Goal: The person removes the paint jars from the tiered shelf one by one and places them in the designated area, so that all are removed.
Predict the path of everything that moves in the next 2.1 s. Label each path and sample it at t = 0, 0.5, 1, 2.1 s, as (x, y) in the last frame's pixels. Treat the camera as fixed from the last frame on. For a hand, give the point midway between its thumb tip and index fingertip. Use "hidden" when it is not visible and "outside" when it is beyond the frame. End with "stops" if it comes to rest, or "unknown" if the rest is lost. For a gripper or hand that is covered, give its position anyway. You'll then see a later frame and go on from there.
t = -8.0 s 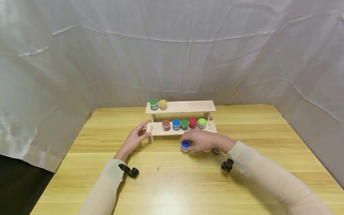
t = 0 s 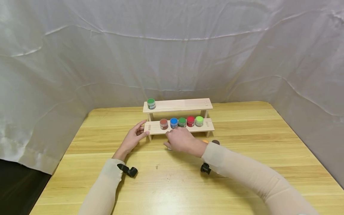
right hand: (169, 142) (170, 141) (164, 133) (158, 113)

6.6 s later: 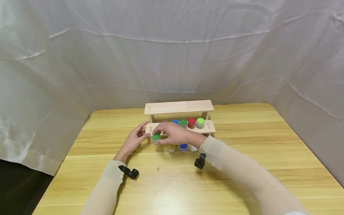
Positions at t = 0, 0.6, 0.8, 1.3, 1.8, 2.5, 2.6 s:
green paint jar: (157, 139) (159, 145) (159, 147) stops
right hand: (156, 139) (157, 146) (158, 147) (158, 149) (159, 143) (161, 128) (162, 127)

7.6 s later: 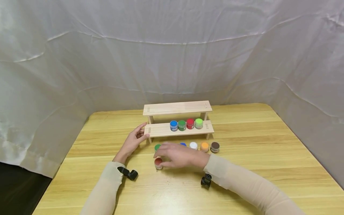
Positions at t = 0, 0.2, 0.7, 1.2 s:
right hand: (157, 162) (158, 157) (163, 138) (168, 126)

